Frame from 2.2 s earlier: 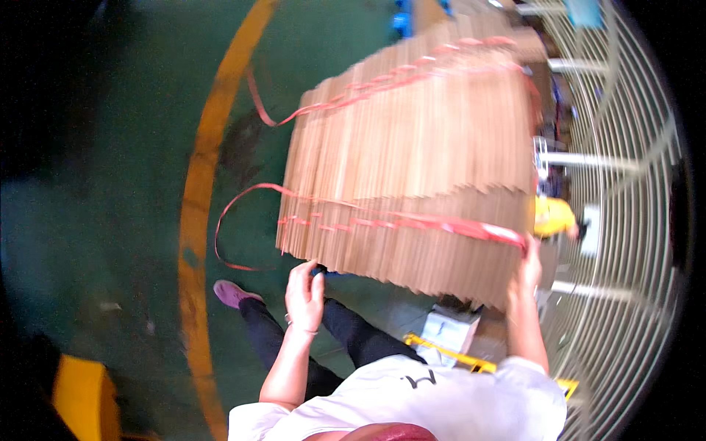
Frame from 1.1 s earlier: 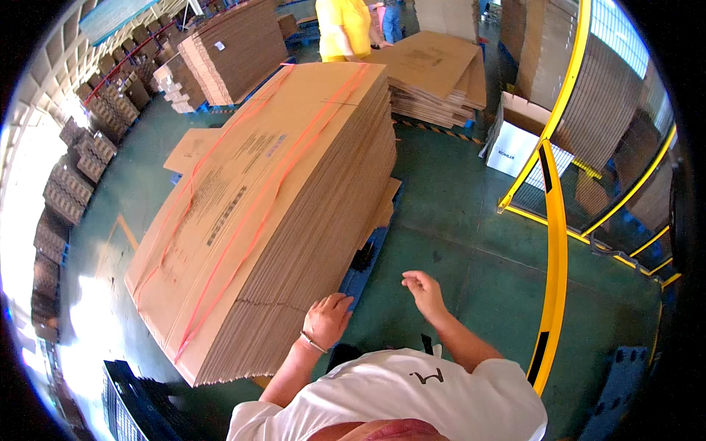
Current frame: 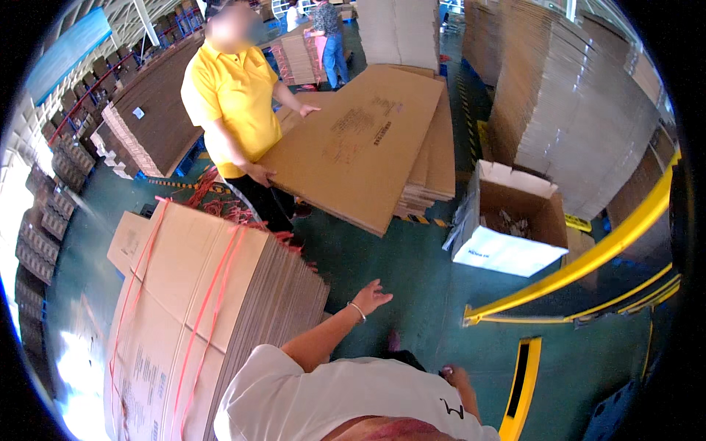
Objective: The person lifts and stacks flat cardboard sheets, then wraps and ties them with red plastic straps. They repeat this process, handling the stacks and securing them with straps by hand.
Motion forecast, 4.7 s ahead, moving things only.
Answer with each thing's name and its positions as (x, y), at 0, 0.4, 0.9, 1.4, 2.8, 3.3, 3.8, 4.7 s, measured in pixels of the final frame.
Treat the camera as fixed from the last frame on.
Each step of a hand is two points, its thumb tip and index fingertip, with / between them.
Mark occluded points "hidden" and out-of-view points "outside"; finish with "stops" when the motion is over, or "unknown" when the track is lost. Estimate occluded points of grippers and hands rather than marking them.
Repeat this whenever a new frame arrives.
bundle of flat printed cardboard sheets: (355, 143) (347, 141) (348, 123) (367, 99) (346, 168) (290, 209) (249, 276) (215, 373)
left hand: (391, 296)/(379, 282) (374, 227)/(363, 240) (362, 229)/(359, 231) (342, 214)/(343, 219) (297, 280)/(289, 297) (244, 363)/(244, 367) outside/(216, 440) outside
right hand: (445, 373)/(447, 369) (459, 257)/(459, 256) (452, 197)/(451, 202) (433, 121)/(431, 129) (429, 128)/(424, 125) (394, 148)/(387, 142) (387, 201)/(379, 185) (331, 317)/(322, 288)

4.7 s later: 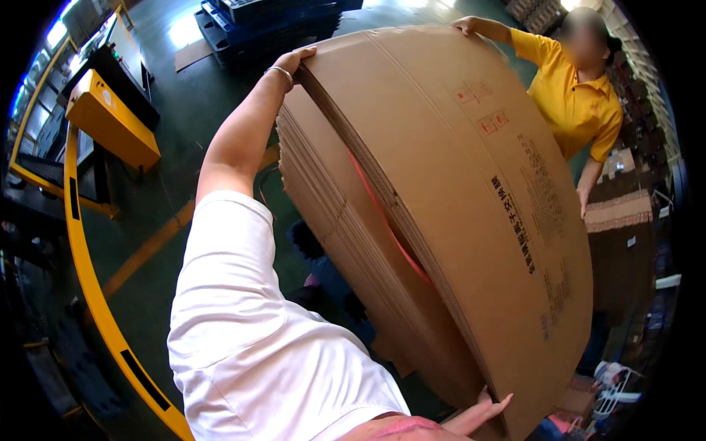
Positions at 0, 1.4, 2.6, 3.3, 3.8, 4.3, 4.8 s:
bundle of flat printed cardboard sheets: (480, 204) (458, 258) (466, 200) (468, 211) stops
red plastic strap: (386, 220) (386, 220) (373, 147) (366, 157) (392, 285) (400, 292) (405, 277)
left hand: (315, 45)/(317, 54) (286, 58)/(291, 59) (297, 103)/(313, 110) (321, 57)/(333, 59) (330, 54)/(342, 53) (317, 21)/(327, 18) outside
right hand: (497, 396)/(512, 394) (495, 394)/(488, 389) (324, 313)/(325, 314) (283, 319)/(286, 318) (270, 290)/(267, 291) (296, 282)/(297, 282) (282, 336)/(280, 335)

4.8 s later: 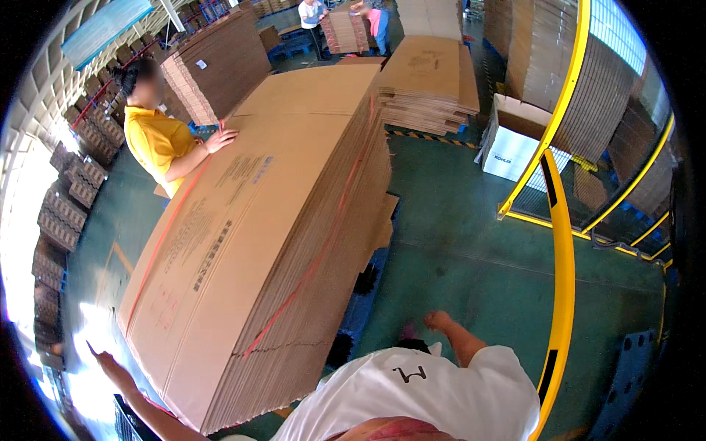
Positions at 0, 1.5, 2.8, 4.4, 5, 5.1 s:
red plastic strap: (314, 265) (349, 185) (352, 115) (350, 130) (315, 108) (336, 157)
left hand: (107, 356)/(92, 342) (304, 102)/(307, 97) (330, 41)/(328, 42) (362, 74)/(364, 75) (371, 79)/(374, 77) (369, 77)/(373, 74)
right hand: (424, 321)/(425, 322) (397, 123)/(394, 127) (362, 90)/(357, 95) (366, 77)/(365, 79) (344, 69)/(342, 74) (344, 70)/(343, 74)

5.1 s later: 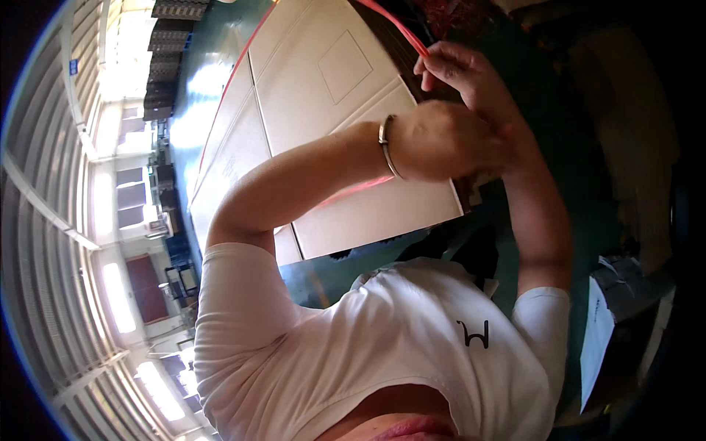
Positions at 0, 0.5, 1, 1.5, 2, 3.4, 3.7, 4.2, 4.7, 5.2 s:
red plastic strap: (364, 185) (337, 171) (338, 70) (387, 49) (447, 82) (458, 112) (435, 89) (403, 92) (272, 218) (280, 210)
left hand: (471, 156)/(493, 153) (350, 116)/(327, 76) (316, 104)/(316, 110) (331, 96)/(330, 104) (423, 90)/(423, 79) (422, 79)/(440, 66) (400, 89)/(404, 82) (394, 84)/(387, 78) (465, 90)/(479, 74) (426, 97)/(425, 91)
right hand: (428, 61)/(421, 72) (437, 77)/(432, 88) (475, 74)/(463, 85) (447, 84)/(436, 93) (437, 88)/(428, 99) (465, 91)/(469, 85) (484, 85)/(484, 96) (470, 44)/(473, 72) (472, 83)/(469, 66) (467, 73)/(467, 77)

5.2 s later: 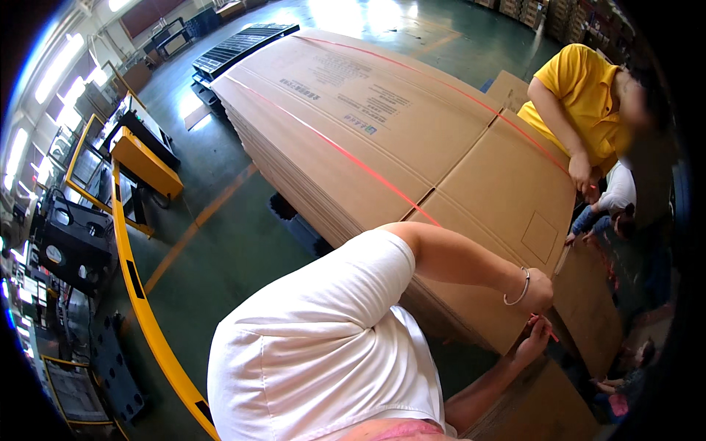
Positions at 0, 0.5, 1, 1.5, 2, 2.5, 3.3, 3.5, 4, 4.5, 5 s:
red plastic strap: (375, 176) (380, 179) (406, 204) (372, 177) (404, 156) stops
left hand: (535, 310)/(535, 306) (522, 321)/(525, 317) (536, 314)/(541, 312) (529, 309)/(531, 308) (526, 349)/(543, 348) (501, 329)/(504, 314) (474, 385)/(472, 383) (491, 368)/(490, 366) (526, 336)/(522, 333) (526, 283)/(526, 281) (516, 287)/(517, 282)
right hand: (541, 319)/(539, 319) (532, 319)/(538, 320) (538, 319)/(541, 319) (530, 341)/(531, 344) (415, 385)/(417, 385) (352, 423)/(352, 423) outside outside (530, 407)/(531, 407) (555, 381)/(557, 391) (555, 381)/(559, 390)

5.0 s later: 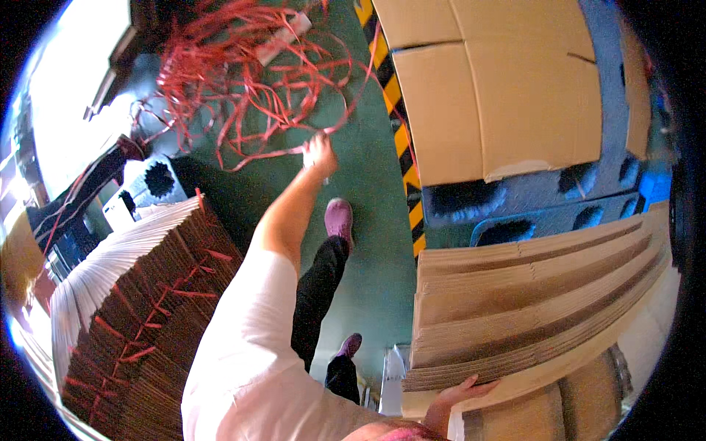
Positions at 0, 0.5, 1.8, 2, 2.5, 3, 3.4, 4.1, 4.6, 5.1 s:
red plastic strap: (276, 153) outside outside (215, 440) (176, 416) (118, 363) (102, 348) (104, 336) (104, 347) (104, 347)
left hand: (330, 156)/(328, 138) (369, 430)/(376, 430) outside outside (160, 434)/(157, 433) (123, 403)/(120, 402) (101, 378)/(99, 376) (96, 312)/(96, 309) (131, 316)/(134, 315) (158, 327)/(160, 324)
right hand: (479, 374)/(499, 380) (436, 387)/(457, 377) outside outside outside (132, 404)/(127, 401) (119, 385)/(115, 383) (112, 375)/(106, 373) (185, 384)/(186, 383) (212, 389)/(214, 387)

